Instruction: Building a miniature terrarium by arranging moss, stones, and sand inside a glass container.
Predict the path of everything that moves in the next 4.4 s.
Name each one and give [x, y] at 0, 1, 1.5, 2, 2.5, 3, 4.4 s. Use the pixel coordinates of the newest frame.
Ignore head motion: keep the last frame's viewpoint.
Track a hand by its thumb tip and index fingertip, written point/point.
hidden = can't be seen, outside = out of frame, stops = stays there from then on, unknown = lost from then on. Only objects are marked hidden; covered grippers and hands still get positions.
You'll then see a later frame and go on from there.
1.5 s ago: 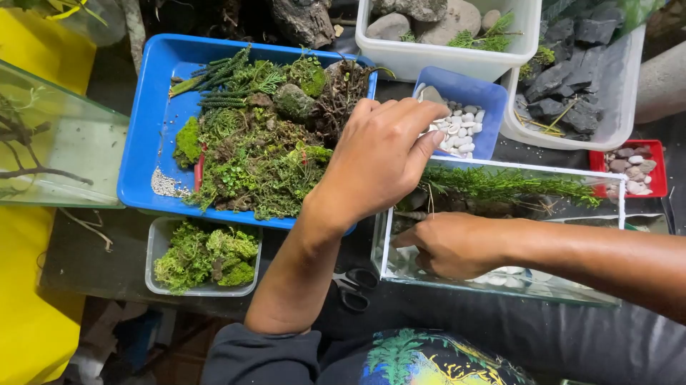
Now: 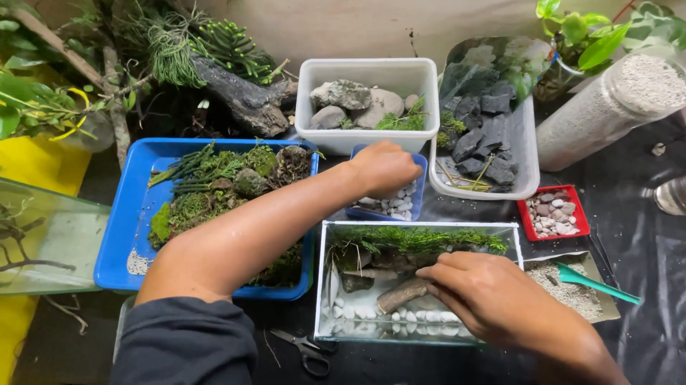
small white pebble: hidden hidden [394, 158] [387, 239] hidden hidden hidden
left hand: [391, 176]/[396, 181] [396, 176]/[396, 182] [404, 171]/[393, 173] [384, 243]/[386, 239] [345, 252]/[356, 234] [346, 257]/[355, 236] [349, 255]/[360, 236]
right hand: [429, 290]/[418, 278] [422, 276]/[410, 263] [432, 262]/[425, 240] [400, 246]/[391, 240] [381, 307]/[377, 313] [382, 308]/[357, 306] [355, 303]/[348, 303]

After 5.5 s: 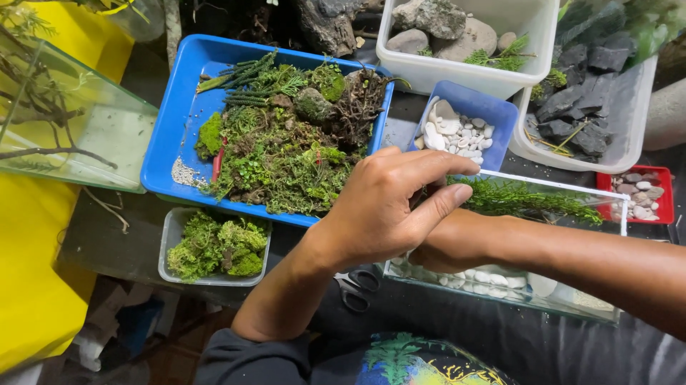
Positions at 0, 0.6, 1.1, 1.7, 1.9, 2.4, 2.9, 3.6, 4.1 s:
left hand: [465, 193]/[477, 174] [466, 192]/[476, 176] [465, 192]/[476, 174] [463, 193]/[474, 174] [464, 192]/[475, 174] [464, 192]/[473, 173] [465, 193]/[475, 174] [465, 189]/[477, 170] [479, 191]/[488, 174]
right hand: [412, 242]/[406, 244] [415, 245]/[411, 249] [418, 247]/[415, 252] [419, 245]/[419, 251] [418, 247]/[418, 254] [435, 245]/[438, 254] [429, 245]/[433, 255] [477, 252]/[469, 257] [600, 197]/[591, 187]

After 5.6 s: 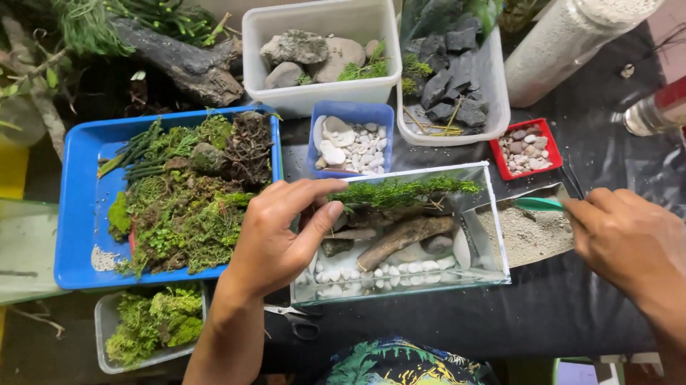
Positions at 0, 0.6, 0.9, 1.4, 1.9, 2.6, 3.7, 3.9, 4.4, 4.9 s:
green plastic spoon: [555, 205] [553, 208] [549, 216] [522, 212] [522, 212] [526, 203] [572, 164] [545, 163] [388, 238] [382, 243]
right hand: [573, 212]/[562, 197] [563, 206]/[549, 205] [546, 216]/[543, 216] [526, 271]/[515, 188] [518, 255]/[504, 186] [542, 203]/[532, 197] [587, 152]/[574, 149] [567, 146]/[544, 145] [411, 219]/[395, 219] [410, 222]/[385, 225]

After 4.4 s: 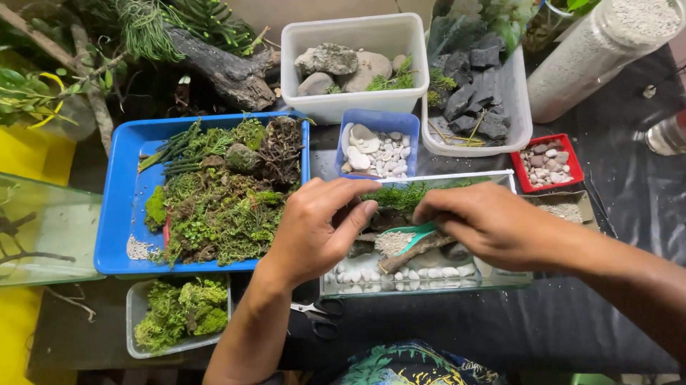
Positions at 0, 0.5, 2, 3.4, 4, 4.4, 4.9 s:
green plastic spoon: [422, 231] [412, 239] hidden [498, 222] [541, 213] [536, 216] [549, 219]
right hand: [436, 221]/[420, 221] [432, 225]/[408, 228] [376, 255]/[385, 252] [560, 228]/[531, 213] [574, 220]/[556, 217] [558, 219]/[546, 213] [566, 220]/[561, 213]

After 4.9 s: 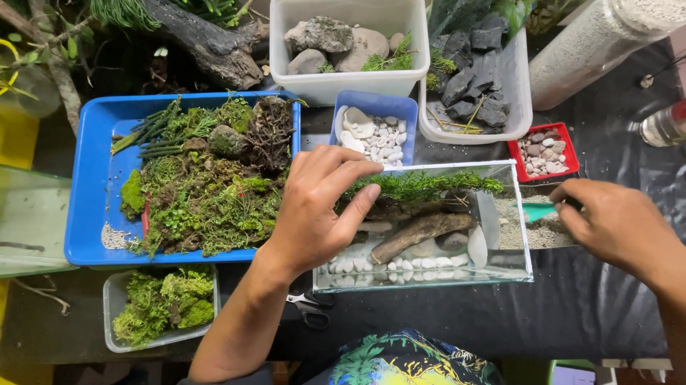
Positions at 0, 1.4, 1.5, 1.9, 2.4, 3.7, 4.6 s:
green plastic spoon: [551, 210] [552, 217] [543, 220] [574, 208] [597, 177] [368, 241] [355, 244]
left hand: [377, 188]/[378, 173] [379, 188]/[380, 176] [379, 189]/[380, 176] [380, 189]/[381, 176] [380, 189]/[381, 174] [378, 190]/[379, 168] [239, 130]/[240, 132]
right hand: [563, 209]/[558, 202] [561, 212]/[552, 212] [555, 215]/[546, 214] [581, 200]/[573, 198] [616, 173]/[601, 166] [394, 245]/[368, 234] [367, 250]/[386, 249]

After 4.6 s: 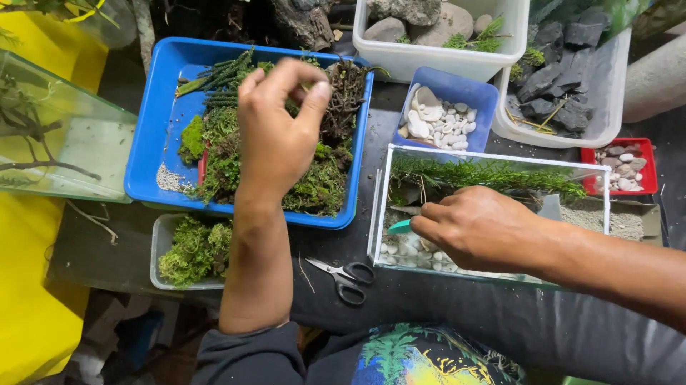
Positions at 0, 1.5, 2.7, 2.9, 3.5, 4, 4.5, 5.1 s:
green plastic spoon: [407, 226] [413, 234] [670, 210] [635, 224] [610, 222] [599, 218] [633, 216] [594, 221]
left hand: [324, 86]/[324, 88] [376, 130]/[372, 81] [384, 125]/[390, 79] [407, 124]/[415, 96] [445, 146]/[453, 123] [445, 149]/[454, 129] stops
right hand: [419, 233]/[439, 236] [433, 238]/[446, 244] outside/[684, 206] [664, 226]/[639, 220] [633, 223]/[614, 217] [633, 225]/[611, 214] [670, 220]/[647, 211] [618, 221]/[597, 215]

